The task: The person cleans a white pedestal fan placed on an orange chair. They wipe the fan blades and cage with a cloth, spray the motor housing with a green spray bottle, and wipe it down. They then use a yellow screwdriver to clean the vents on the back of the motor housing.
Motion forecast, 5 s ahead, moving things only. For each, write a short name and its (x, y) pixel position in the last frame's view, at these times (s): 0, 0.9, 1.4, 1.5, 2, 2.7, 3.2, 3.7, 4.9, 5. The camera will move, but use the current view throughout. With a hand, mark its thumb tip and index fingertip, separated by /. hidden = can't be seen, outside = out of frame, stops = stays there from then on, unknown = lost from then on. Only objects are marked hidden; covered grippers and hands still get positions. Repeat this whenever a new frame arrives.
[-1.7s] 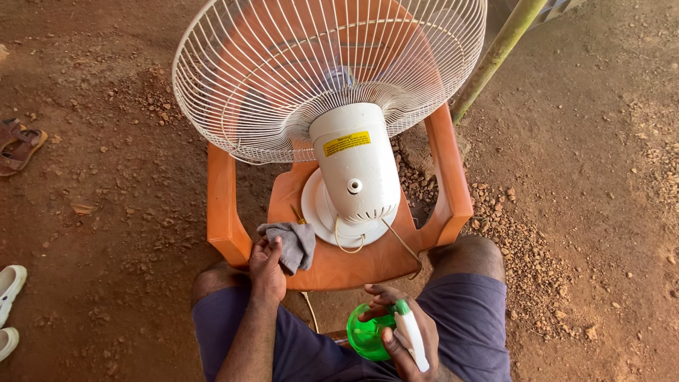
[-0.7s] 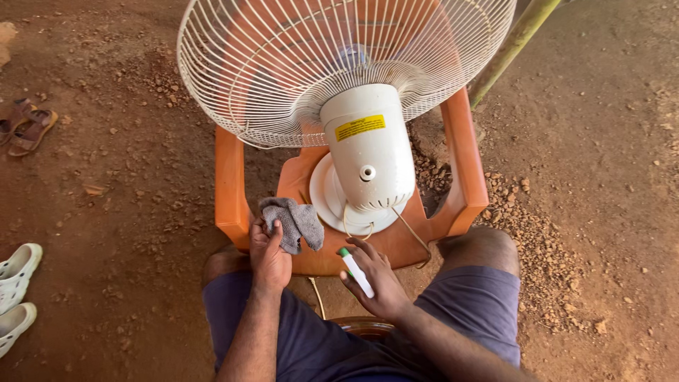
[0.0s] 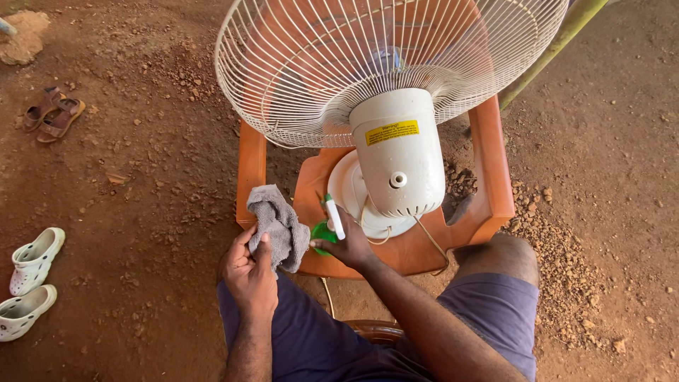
grey cloth: (278, 226) (398, 295) (500, 236) (509, 231) (423, 205) (411, 191) (388, 172) (376, 159) (399, 174) (409, 180)
left hand: (267, 237)/(264, 223) (380, 307)/(396, 288) (392, 244)/(364, 218) (389, 223)/(351, 190) (400, 195)/(389, 170) (401, 207)/(394, 178) (406, 203)/(397, 180) (381, 205)/(373, 194) (385, 198)/(381, 177) (393, 202)/(385, 177)
right hand: (313, 246)/(328, 204) (389, 325)/(382, 299) (474, 251)/(495, 229) (466, 232)/(493, 204) (392, 224)/(400, 171) (393, 232)/(387, 185) (383, 210)/(351, 168) (371, 165)/(354, 151) (429, 167)/(417, 130) (443, 166)/(429, 149)

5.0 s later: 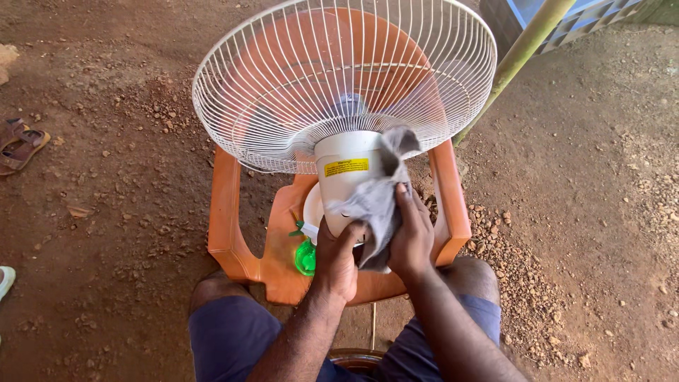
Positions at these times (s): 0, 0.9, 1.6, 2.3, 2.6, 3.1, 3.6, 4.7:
grey cloth: (376, 202) (374, 203) (362, 183) (367, 199) (374, 228) (372, 207) (373, 200) (355, 220)
left hand: (361, 223)/(354, 199) (361, 221)/(357, 202) (359, 224)/(356, 204) (354, 225)/(350, 198) (352, 214)/(355, 200) (358, 219)/(351, 200) (358, 219)/(354, 199) (305, 226)/(348, 210)
right hand: (405, 187)/(393, 172) (386, 193)/(380, 173) (372, 168)/(359, 150) (386, 197)/(379, 165) (375, 246)/(388, 214) (389, 167)/(367, 161) (389, 181)/(389, 145) (354, 219)/(364, 180)

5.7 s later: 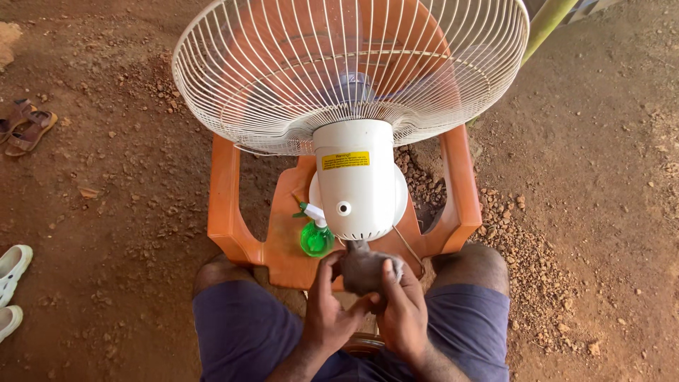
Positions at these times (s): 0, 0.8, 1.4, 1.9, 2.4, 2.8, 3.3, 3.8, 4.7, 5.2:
white electric fan: (351, 145) (349, 145) (343, 135) (341, 127) (339, 128) (347, 118) (357, 107) stops
grey cloth: (368, 271) (274, 219) (350, 167) (364, 146) (363, 154) (367, 133) (380, 108) (362, 129) (339, 144) (351, 127)
left hand: (374, 296)/(347, 255) (291, 233)/(274, 223) (352, 217)/(360, 189) (389, 207)/(392, 178) (384, 238)/(385, 186) (389, 225)/(386, 160) (388, 199)/(382, 124) (361, 166)/(344, 156) (371, 192)/(334, 154) (392, 188)/(361, 115)
right hand: (392, 265)/(372, 259) (399, 200)/(371, 184) (332, 183)/(332, 163) (379, 169)/(361, 152) (361, 173)/(348, 161) (350, 186)/(348, 170) (344, 192)/(351, 173) (337, 197)/(352, 172) (344, 193)/(351, 175) (345, 190)/(346, 175)

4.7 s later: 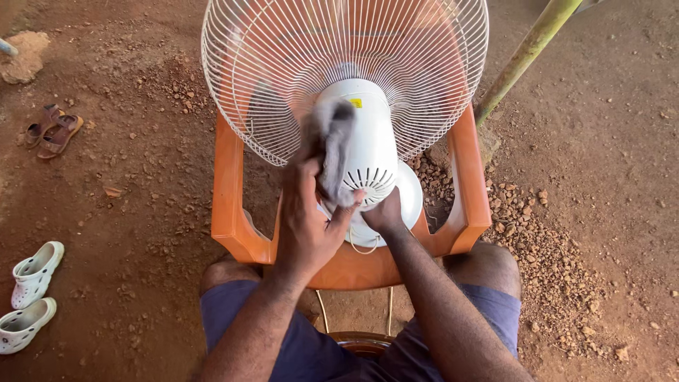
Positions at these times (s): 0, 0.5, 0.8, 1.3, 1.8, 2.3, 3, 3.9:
white electric fan: (354, 107) (354, 107) (352, 105) (349, 110) (349, 114) (351, 110) (352, 109) (342, 118)
grey cloth: (331, 149) (342, 129) (334, 138) (331, 180) (360, 176) (325, 211) (349, 245) (255, 264)
left hand: (366, 196)/(327, 159) (388, 191)/(351, 118) (381, 187)/(327, 126) (375, 200)/(344, 173) (398, 200)/(410, 181) (388, 231)/(398, 201) (354, 235)/(363, 226) (268, 262)/(265, 255)
right hand: (349, 192)/(357, 173) (349, 189)/(350, 173) (350, 189)/(354, 179) (359, 194)/(359, 180) (382, 176)/(395, 159) (375, 183)/(383, 168) (359, 196)/(364, 175) (368, 245)/(374, 243)

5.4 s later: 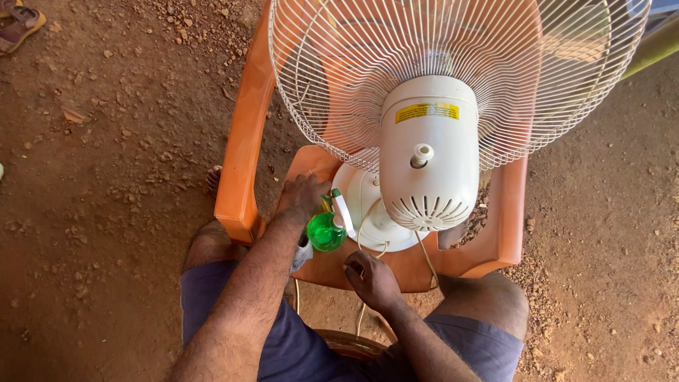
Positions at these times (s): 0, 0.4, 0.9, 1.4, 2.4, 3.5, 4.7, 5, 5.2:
white electric fan: (430, 112) (430, 112) (430, 112) (430, 112) (430, 112) (430, 112) (449, 101) stops
grey cloth: (301, 253) (301, 253) (301, 253) (301, 237) (300, 226) (313, 231) (346, 247) stops
yellow screwdriver: (325, 202) (323, 176) (333, 272) (378, 269) (462, 291) (510, 261) (487, 268) (495, 258) (492, 265)
left hand: (315, 201)/(323, 187) (309, 184)/(309, 177) (324, 279)/(320, 268) (300, 228)/(287, 209) (298, 216)/(291, 207) (329, 219)/(308, 196) (481, 216)/(462, 158) (482, 227)/(461, 159) (484, 223)/(459, 158)
right hand: (347, 269)/(349, 265) (346, 272)/(348, 265) (338, 284)/(337, 261) (369, 267)/(377, 265) (462, 291)/(465, 274) (518, 260)/(514, 245) (484, 245)/(491, 233) (491, 241)/(495, 232) (496, 245)/(492, 233)

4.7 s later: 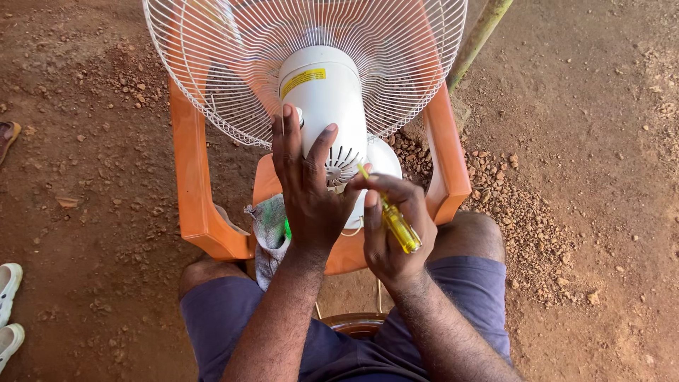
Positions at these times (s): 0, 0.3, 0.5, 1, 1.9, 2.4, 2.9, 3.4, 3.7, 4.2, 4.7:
yellow screwdriver: (390, 212) (397, 202) (394, 209) (401, 201) (409, 196) (425, 185) (394, 206) (381, 227) (372, 218) (390, 221) (418, 204)
right hand: (370, 193)/(375, 182) (377, 188)/(381, 180) (378, 190)/(376, 181) (383, 187)/(382, 177) (389, 181)/(383, 173) (407, 173)/(397, 170) (373, 187)/(376, 175) (361, 202)/(366, 193) (355, 197)/(361, 186) (367, 200)/(369, 189) (408, 193)/(403, 180)

